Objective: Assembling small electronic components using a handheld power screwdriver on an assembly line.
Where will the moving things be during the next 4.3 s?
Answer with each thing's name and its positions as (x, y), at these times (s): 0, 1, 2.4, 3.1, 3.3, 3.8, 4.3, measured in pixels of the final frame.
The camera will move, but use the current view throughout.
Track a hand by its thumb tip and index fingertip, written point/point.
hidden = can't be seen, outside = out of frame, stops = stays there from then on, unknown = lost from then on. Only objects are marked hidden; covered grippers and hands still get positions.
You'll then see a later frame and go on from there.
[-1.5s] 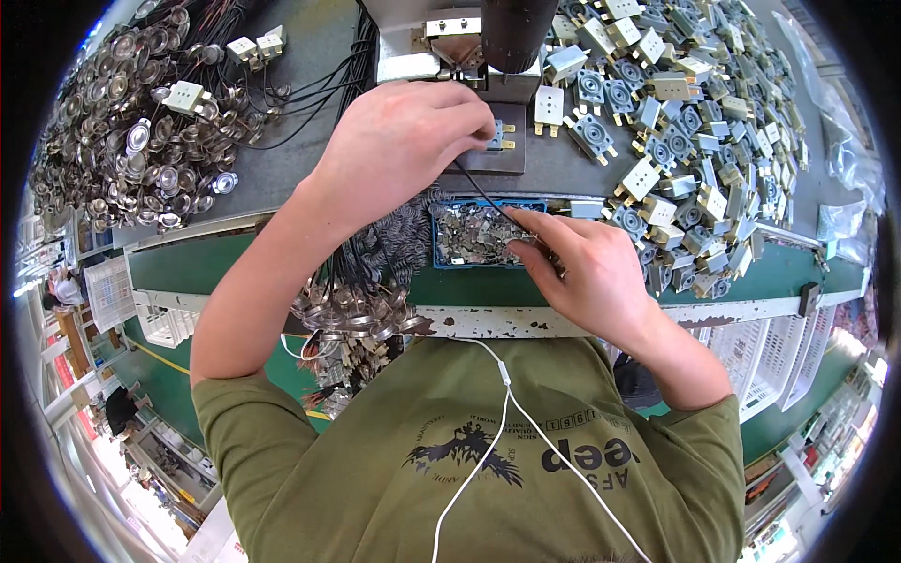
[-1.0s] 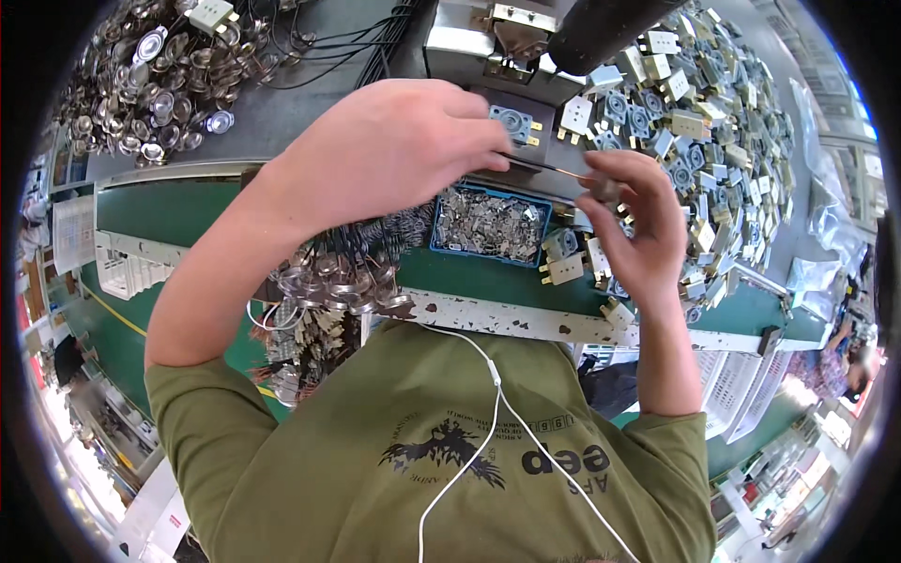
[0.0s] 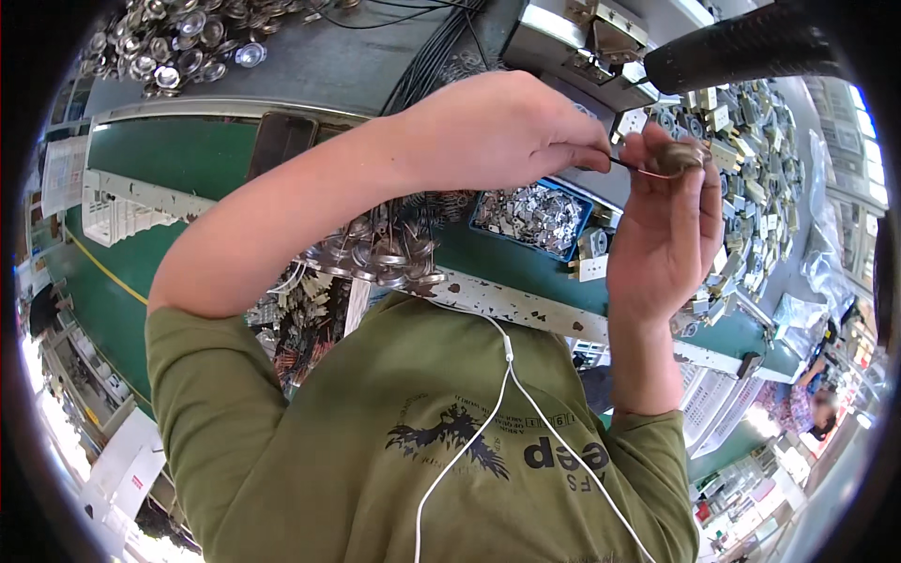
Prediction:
black power screwdriver: (739, 45) (739, 45) (791, 65) (795, 54) (791, 60) (782, 108) (756, 94)
metal disc with black capillary tube: (676, 158) (571, 196) (574, 121) stops
left hand: (577, 161)/(570, 151) (526, 185)/(550, 162) (542, 124)/(568, 110) (539, 126)/(566, 112) (537, 127)/(573, 111) (545, 126)/(570, 106) (544, 122)/(570, 105)
right hand: (695, 175)/(678, 128) (644, 176)/(647, 130) unknown

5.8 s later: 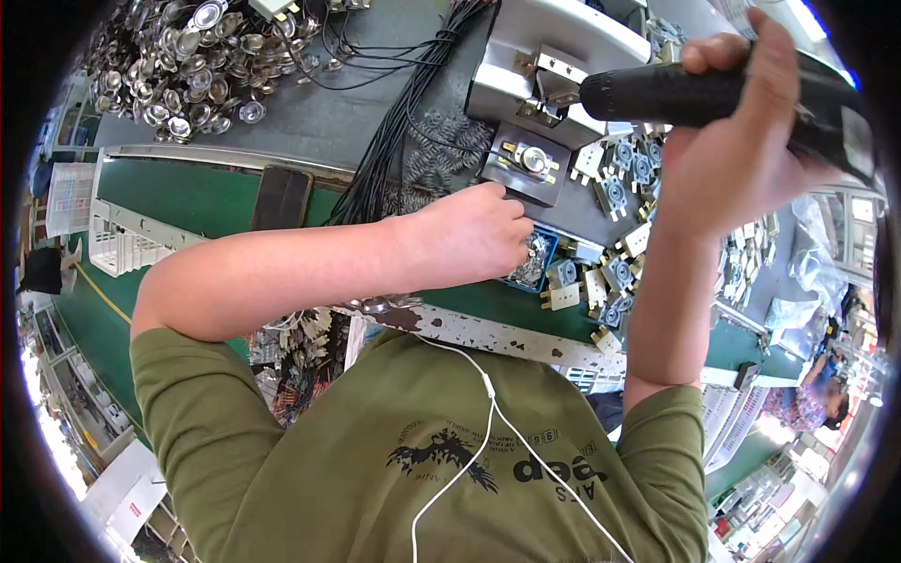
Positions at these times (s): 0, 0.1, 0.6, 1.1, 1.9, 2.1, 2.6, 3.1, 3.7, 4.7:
black power screwdriver: (732, 104) (737, 94) (722, 60) (735, 85) (682, 76) (683, 73) (627, 73) (618, 72) (767, 129) (713, 75)
left hand: (491, 253)/(491, 249) (491, 255)/(493, 252) (497, 259)/(509, 250) (506, 165)/(517, 160) (498, 170)/(499, 158) (497, 171)/(501, 163) (509, 157)/(508, 128) (508, 164)/(494, 144) (497, 189)/(527, 171) (360, 215)/(341, 205)
right hand: (765, 42)/(769, 35) (762, 23)/(767, 23) outside/(742, 14) (683, 19)/(697, 2) (584, 15)/(654, 3) (563, 17)/outside (542, 12)/outside (538, 25)/outside (773, 88)/(809, 95) (634, 212)/(641, 169)

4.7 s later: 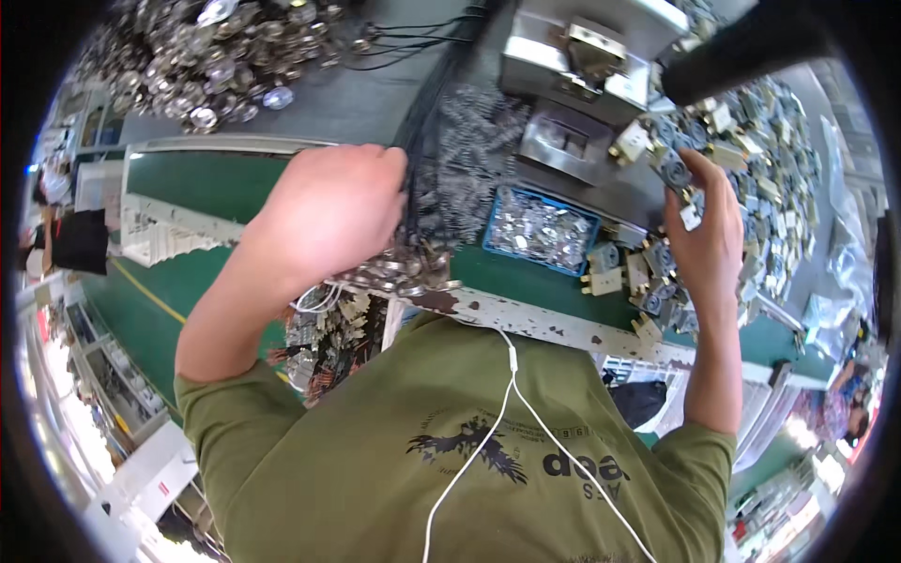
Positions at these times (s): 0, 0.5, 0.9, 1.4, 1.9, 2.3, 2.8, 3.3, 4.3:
grey thermostat switch body: (674, 172) (654, 178) (564, 138) (564, 129) (573, 135) stops
metal disc with black capillary tube: hidden (365, 188) (549, 263) (486, 275) (476, 281) (480, 280) (474, 279) (551, 267) (640, 198)
small coil spring: hidden hidden hidden hidden (513, 176) (515, 185) (568, 177) (570, 135) hidden
left hand: (394, 197)/(374, 187) (393, 196)/(407, 178) (496, 226)/(506, 221) (450, 243)/(467, 228) (431, 231)/(452, 229) (437, 229)/(456, 220) (481, 201)/(488, 185) (472, 194)/(486, 189) (557, 175)/(562, 165)
right hand: (677, 195)/(684, 149) (662, 202)/(669, 157) (586, 161)/(577, 135) (589, 181)/(577, 130) (521, 199)/(526, 184) (536, 200)/(534, 182) (581, 189)/(583, 169) (588, 144)/(584, 133) (617, 208)/(618, 175)

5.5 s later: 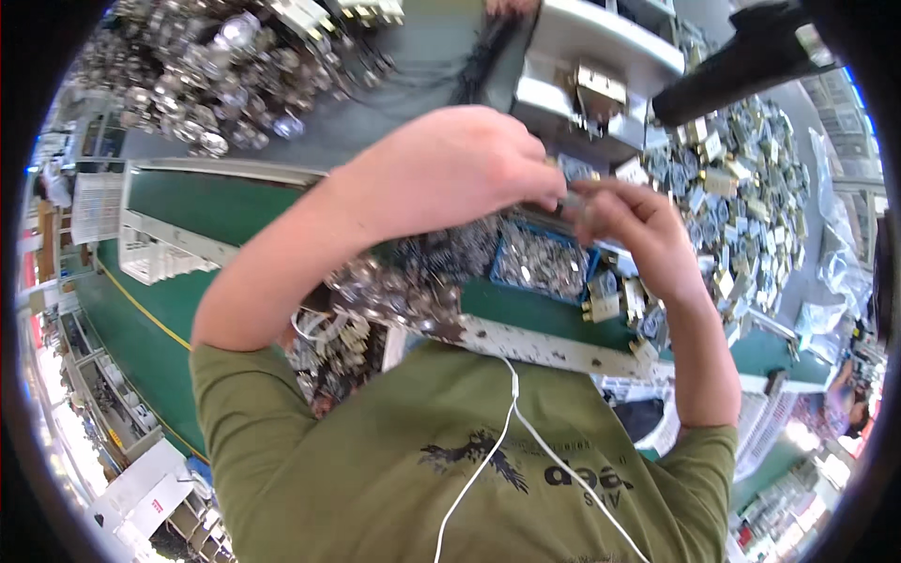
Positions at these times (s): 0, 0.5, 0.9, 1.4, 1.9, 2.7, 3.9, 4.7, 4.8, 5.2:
black power screwdriver: (739, 63) (739, 63) (739, 63) (739, 63) (739, 63) (754, 126) (740, 78) (746, 134) (742, 131) (732, 133)
metal disc with black capillary tube: (577, 207) (633, 164) (600, 195) (578, 205) (573, 218) (573, 173) stops
left hand: (527, 201)/(535, 198) (544, 183)/(552, 174) (539, 197)/(541, 184) (548, 211)/(527, 187) (537, 224)/(578, 202) (550, 184)/(565, 162) (548, 181)/(558, 167) (552, 182)/(574, 163) stops
right hand: (589, 204)/(570, 199) (655, 162)/(623, 138) (592, 213)/(588, 177) (579, 225)/(570, 185) (594, 216)/(601, 172) unknown

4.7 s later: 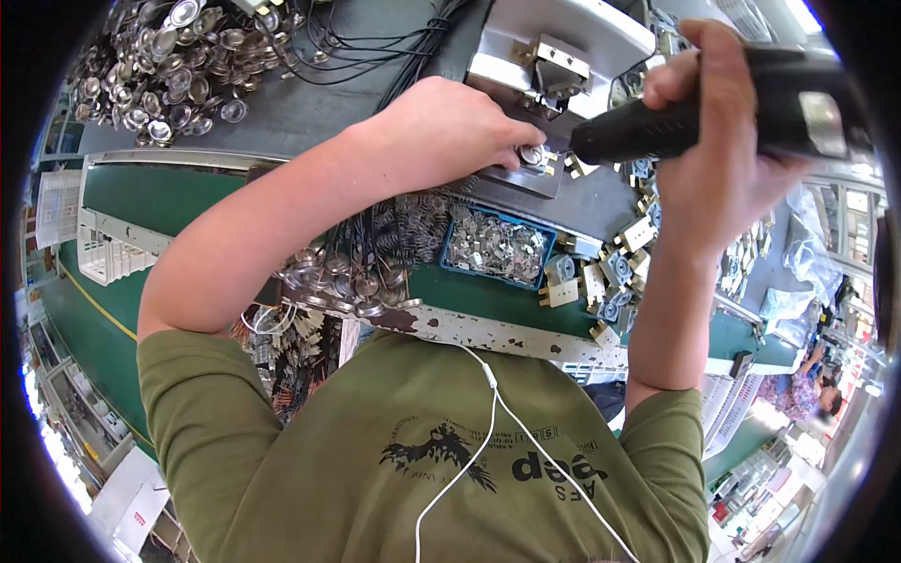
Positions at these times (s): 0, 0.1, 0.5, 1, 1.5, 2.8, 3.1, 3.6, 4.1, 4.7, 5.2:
black power screwdriver: (725, 113) (720, 109) (710, 109) (689, 108) (689, 145) (731, 78) (723, 75) (701, 50) (704, 91) (588, 50) (655, 64)
left hand: (507, 162)/(531, 142) (507, 164)/(529, 142) (507, 167)/(526, 143) (509, 165)/(533, 141) (516, 165)/(538, 151) (491, 256)/(496, 247) (488, 259)/(491, 249) (500, 149)/(501, 141) (493, 164)/(494, 158) (492, 162)/(491, 156) (501, 159)/(486, 138)
right hand: (719, 41)/(720, 28) (699, 44)/(704, 33) (677, 41)/(684, 43) (639, 41)/(659, 38) (679, 65)/(701, 44) outside/(791, 28) outside/(798, 36) outside (642, 10)/(717, 13) outside (625, 18)/outside

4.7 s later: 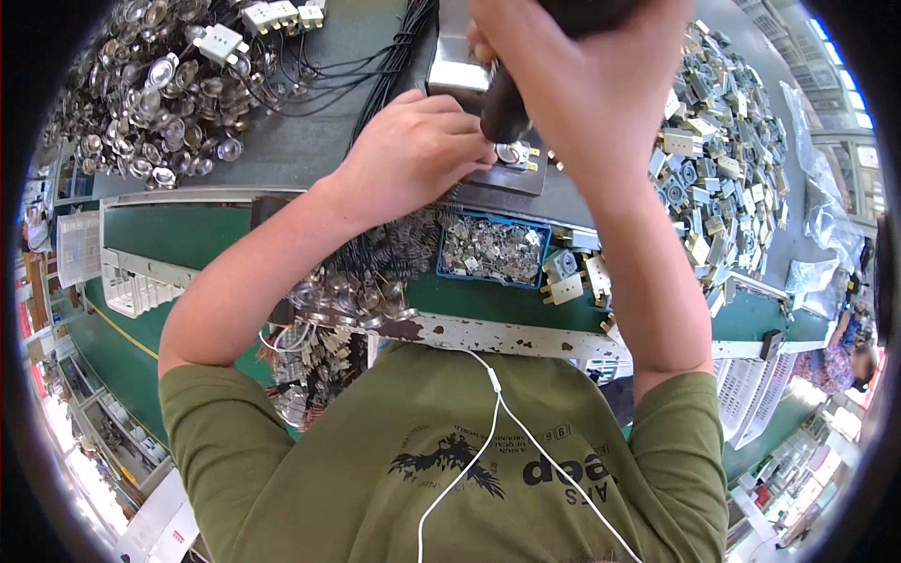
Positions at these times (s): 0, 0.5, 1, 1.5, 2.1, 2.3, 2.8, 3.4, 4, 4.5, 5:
black power screwdriver: (549, 35) (615, 35) (691, 80) (675, 17) stops
grey thermostat switch body: (515, 158) (515, 158) (515, 158) (496, 139) hidden hidden hidden hidden hidden hidden hidden
metal disc with black capillary tube: (508, 152) (508, 152) (508, 152) (489, 135) hidden hidden hidden hidden hidden hidden hidden
grey thermostat switch body: hidden hidden hidden hidden (601, 143) (604, 152) (630, 156) (567, 158) (525, 160) (504, 146) (518, 153)
small coil spring: hidden hidden hidden hidden hidden hidden hidden hidden (429, 130) (433, 133) (453, 119)
left hand: (477, 165)/(475, 158) (488, 160)/(471, 141) (496, 164)/(494, 142) (479, 141)/(493, 110) (405, 120)/(405, 107) (396, 118)/(400, 112) (390, 117)/(388, 109) (407, 124)/(405, 105) (421, 142)/(421, 119) (423, 144)/(424, 121) (441, 137)/(446, 109)
right hand: outside outside outside (687, 97)/(747, 80) (611, 161)/(613, 131) (601, 165)/(607, 137) (627, 184)/(643, 137) (573, 185)/(579, 115) (543, 180)/(530, 130) (532, 168)/(529, 156) (469, 131)/(462, 108)

